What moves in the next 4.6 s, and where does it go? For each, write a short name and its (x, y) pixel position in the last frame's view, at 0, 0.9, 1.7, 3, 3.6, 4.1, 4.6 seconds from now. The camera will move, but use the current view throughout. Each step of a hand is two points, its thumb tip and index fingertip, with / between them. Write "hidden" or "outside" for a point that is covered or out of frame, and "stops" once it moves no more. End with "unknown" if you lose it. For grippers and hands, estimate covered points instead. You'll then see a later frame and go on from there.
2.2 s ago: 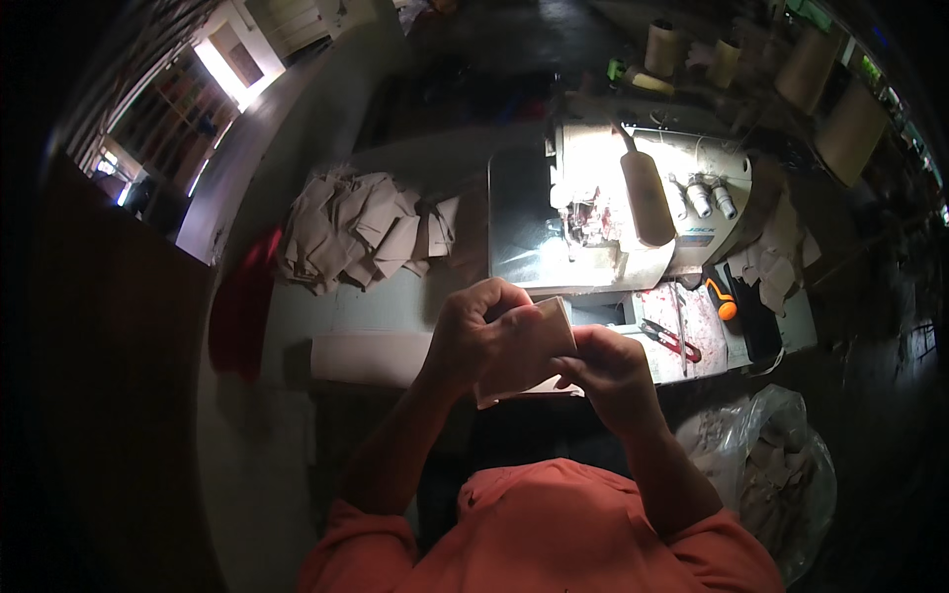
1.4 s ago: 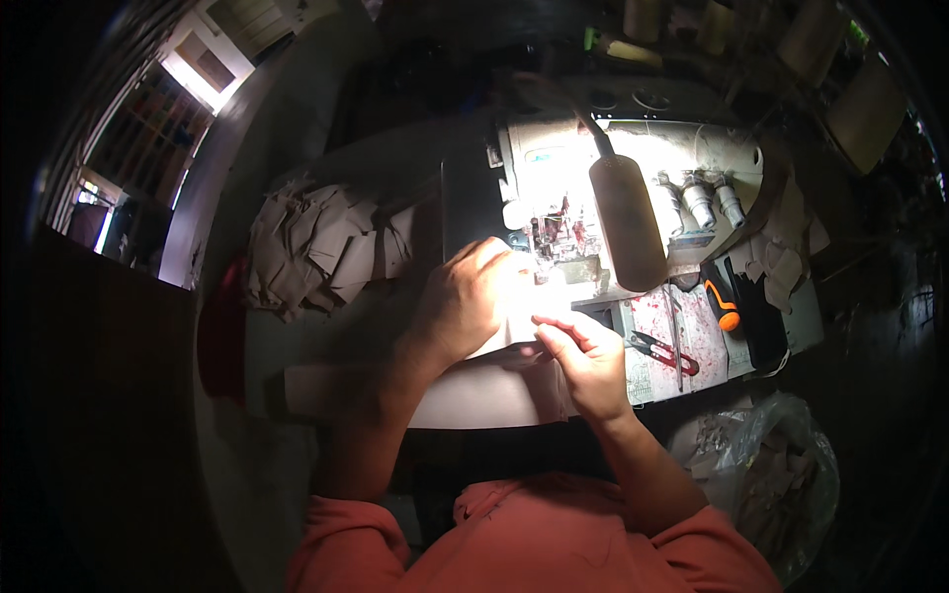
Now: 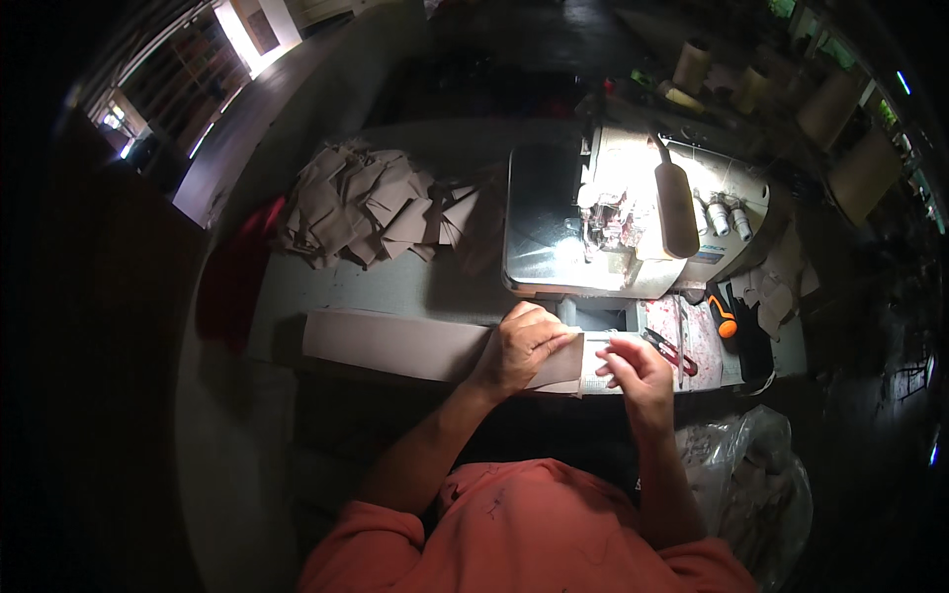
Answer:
beige fabric strip: (442, 350) (502, 344) (545, 346) (520, 190) (465, 208) stops
beige fabric strip: hidden (411, 343) (411, 343) (411, 343) (443, 349) (478, 334) (514, 351)
left hand: (568, 341)/(563, 335) (547, 381)/(531, 317) (565, 311)/(557, 310) (543, 210)/(546, 194) (567, 341)/(561, 335) (377, 336)/(408, 312) (572, 396)/(553, 319)
right hand: (611, 358)/(610, 344) (569, 341)/(550, 346) (575, 358)/(569, 348) (616, 340)/(606, 329) (621, 365)/(614, 353) (573, 331)/(565, 329) (574, 349)/(554, 346)

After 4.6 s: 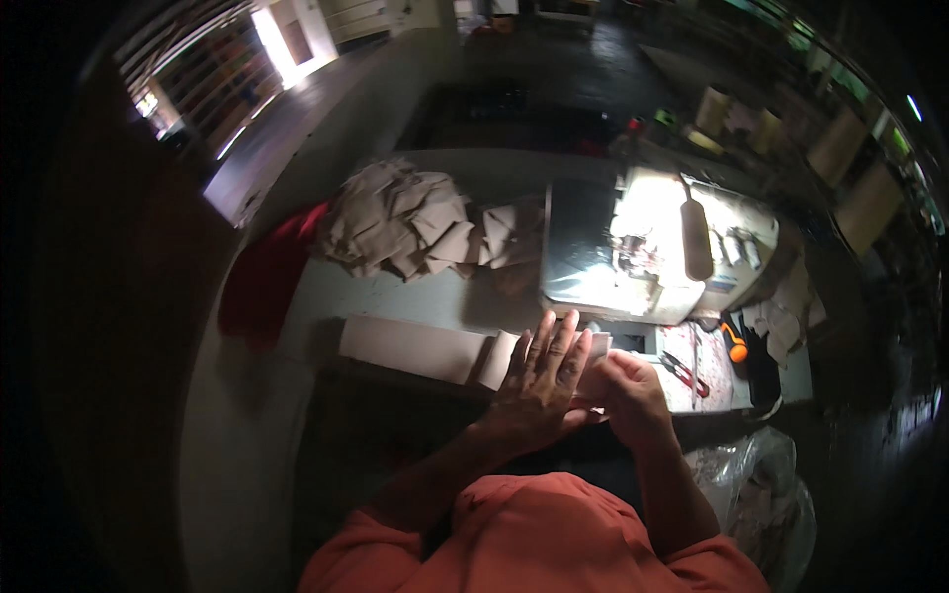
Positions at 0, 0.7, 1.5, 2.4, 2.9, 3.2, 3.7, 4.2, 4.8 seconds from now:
beige fabric strip: (543, 363) (584, 330) (567, 283) (509, 228) stops
beige fabric strip: (452, 351) (452, 351) (452, 351) (481, 357) (478, 355) (483, 351) (542, 364) (575, 359) (589, 307)
left hand: (595, 406)/(582, 334) (602, 297)/(598, 290) (585, 292)/(597, 275) (602, 368)/(592, 347) (589, 381)/(589, 357) (354, 328)/(379, 303) (588, 403)/(580, 334) (584, 335)/(583, 337) (592, 294)/(597, 279)
right hand: (599, 361)/(582, 358) (606, 341)/(608, 325) (605, 320)/(597, 308) (639, 388)/(631, 378) (594, 367)/(601, 367) (615, 352)/(608, 351) (606, 367)/(589, 366) (595, 377)/(586, 369) (604, 331)/(599, 316)

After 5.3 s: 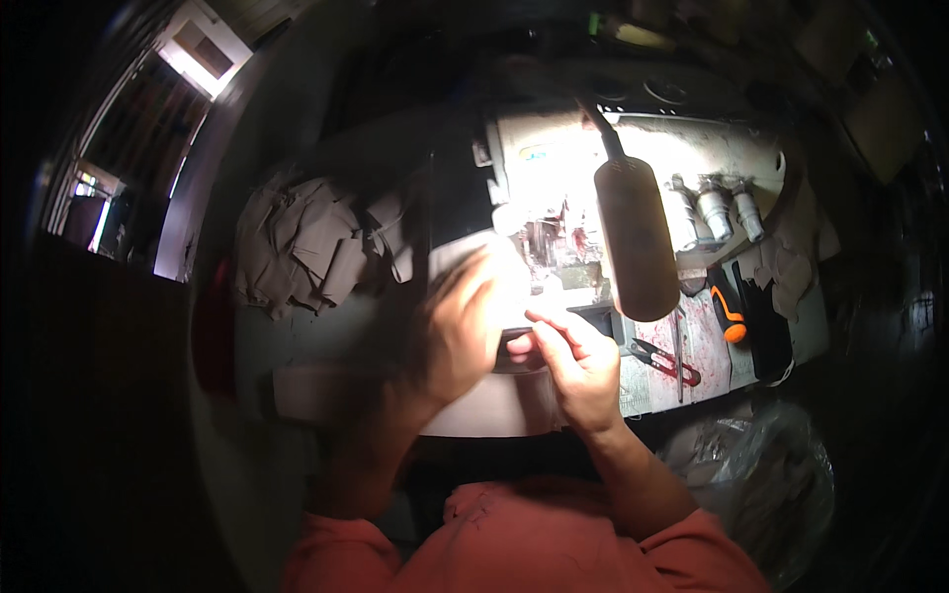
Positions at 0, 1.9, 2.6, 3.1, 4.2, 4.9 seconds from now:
beige fabric strip: (482, 270) (420, 203) (420, 203) (420, 203) hidden hidden
beige fabric strip: (452, 406) (433, 404) (497, 412) (520, 334) (405, 226) (405, 226)
beige fabric strip: hidden (384, 382) (384, 382) (384, 382) (384, 382) (411, 381)
left hand: (497, 301)/(510, 271) (411, 423)/(382, 385) (505, 376)/(507, 370) (512, 321)/(520, 304) (480, 320)/(470, 297) (511, 451)/(506, 426)
right hand: (543, 337)/(530, 318) (509, 388)/(493, 394) (529, 420)/(518, 410) (541, 362)/(543, 329) (619, 388)/(606, 374) (519, 406)/(530, 398)

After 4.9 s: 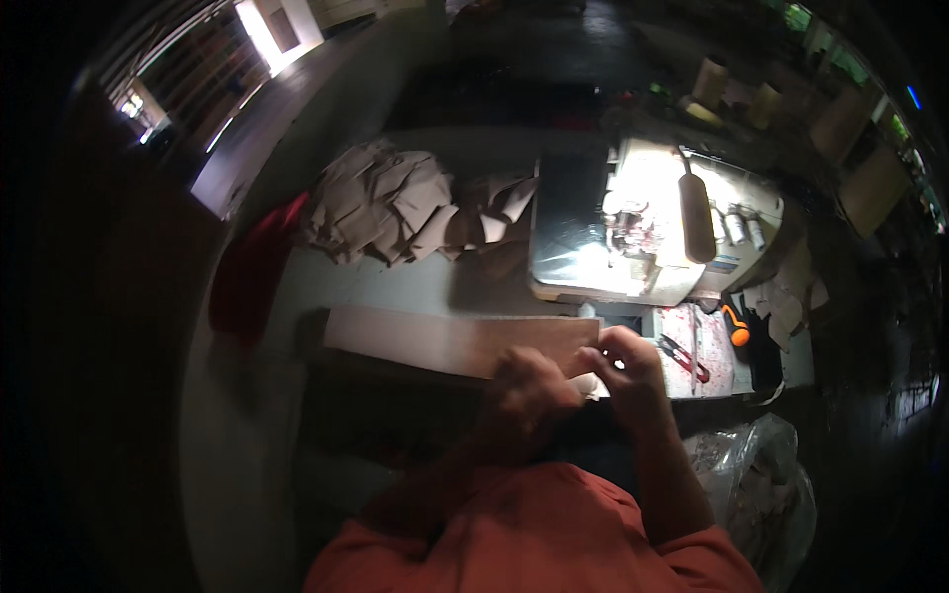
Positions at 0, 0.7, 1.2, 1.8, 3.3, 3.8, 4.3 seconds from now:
beige fabric strip: (463, 344) (541, 356) (556, 361) (579, 310) (514, 194) stops
beige fabric strip: hidden (442, 342) (442, 342) (442, 342) (469, 345) (453, 349) (512, 349)
left hand: (568, 394)/(567, 372) (582, 390)/(563, 324) (582, 332)/(583, 335) (595, 287)/(596, 278) (578, 350)/(574, 336) (515, 404)/(534, 379) (518, 345)/(504, 297)
right hand: (581, 357)/(590, 351) (603, 350)/(586, 350) (591, 374)/(584, 361) (595, 329)/(607, 307) (639, 373)/(628, 364) (567, 342)/(565, 333) (584, 328)/(568, 339)

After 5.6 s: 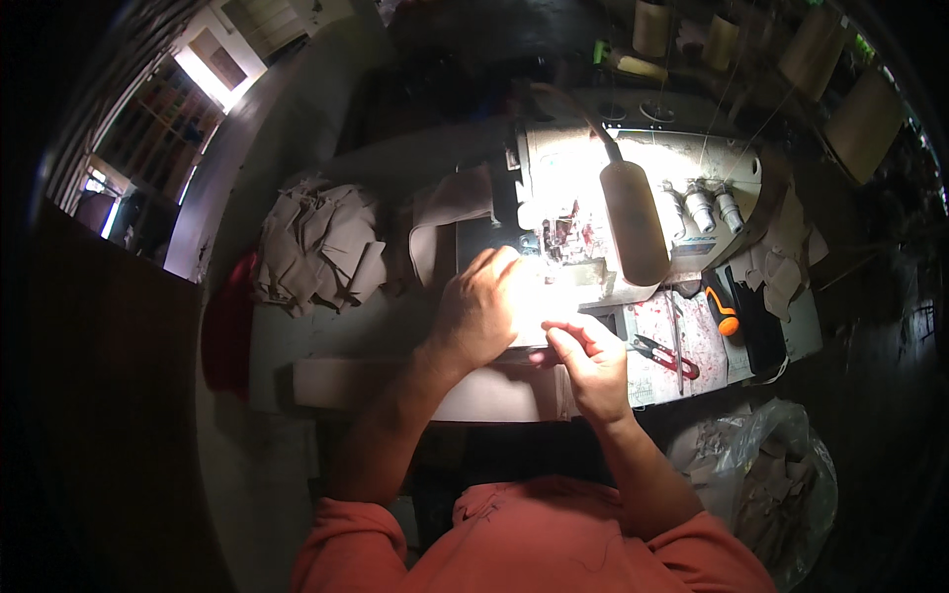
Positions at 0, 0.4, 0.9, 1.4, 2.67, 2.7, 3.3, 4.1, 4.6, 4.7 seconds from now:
beige fabric strip: (522, 308) (497, 285) (429, 206) (423, 237) (423, 237) (423, 237) (423, 237) (423, 237) hidden hidden
beige fabric strip: (452, 393) (452, 393) (452, 393) (420, 385) (505, 403) (507, 403) (505, 383) (523, 309) (479, 220) (469, 198)
small metal tweezers: hidden hidden (601, 352) (601, 362) hidden hidden hidden hidden hidden (578, 357)
left hand: (523, 292)/(528, 278) (523, 293)/(525, 276) (443, 214)/(439, 198) (542, 365)/(538, 358) (521, 383)/(524, 342) (523, 382)/(526, 349) (511, 358)/(492, 352) (535, 290)/(534, 268) (504, 243)/(511, 227) (494, 217)/(499, 199)
right hand: (555, 337)/(546, 322) (552, 322)/(541, 307) (607, 373)/(594, 362) (593, 390)/(591, 374) (541, 402)/(525, 385) (542, 402)/(526, 384) (538, 399)/(525, 380) (553, 329)/(545, 315) (581, 352)/(569, 340) (592, 363)/(579, 352)

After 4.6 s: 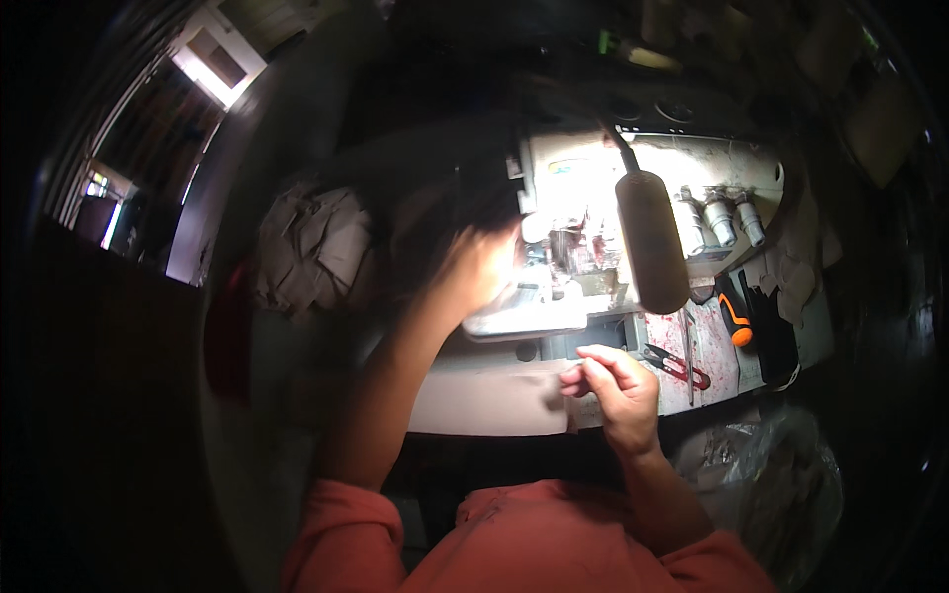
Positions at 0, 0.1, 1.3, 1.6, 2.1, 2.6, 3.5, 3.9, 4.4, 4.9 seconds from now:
beige fabric strip: (482, 222) (470, 199) (432, 218) (432, 218) (432, 218) (432, 218) hidden hidden hidden hidden
beige fabric strip: (445, 400) (445, 400) (444, 378) (446, 400) (514, 412) (533, 325) (479, 232) (431, 221) stops
beige fabric strip: hidden hidden hidden hidden (422, 405) (422, 405) (422, 405) (422, 405) (411, 406) (390, 397)
small metal tweezers: hidden (586, 368) hidden hidden hidden hidden hidden (612, 368) hidden hidden
left hand: (508, 247)/(516, 229) (497, 219)/(502, 200) (322, 382)/(338, 353) (358, 387)/(350, 342) (527, 403)/(529, 345) (539, 307)/(539, 297) (508, 265)/(513, 244) (500, 320)/(495, 302) (548, 382)/(545, 373) (283, 386)/(294, 356)
right hand: (589, 364)/(577, 350) (600, 375)/(587, 363) (548, 392)/(540, 390) (546, 388)/(533, 391) (546, 421)/(533, 408) (560, 357)/(554, 352) (579, 355)/(567, 338) (627, 382)/(616, 369) (584, 395)/(587, 374) (555, 379)/(549, 379)

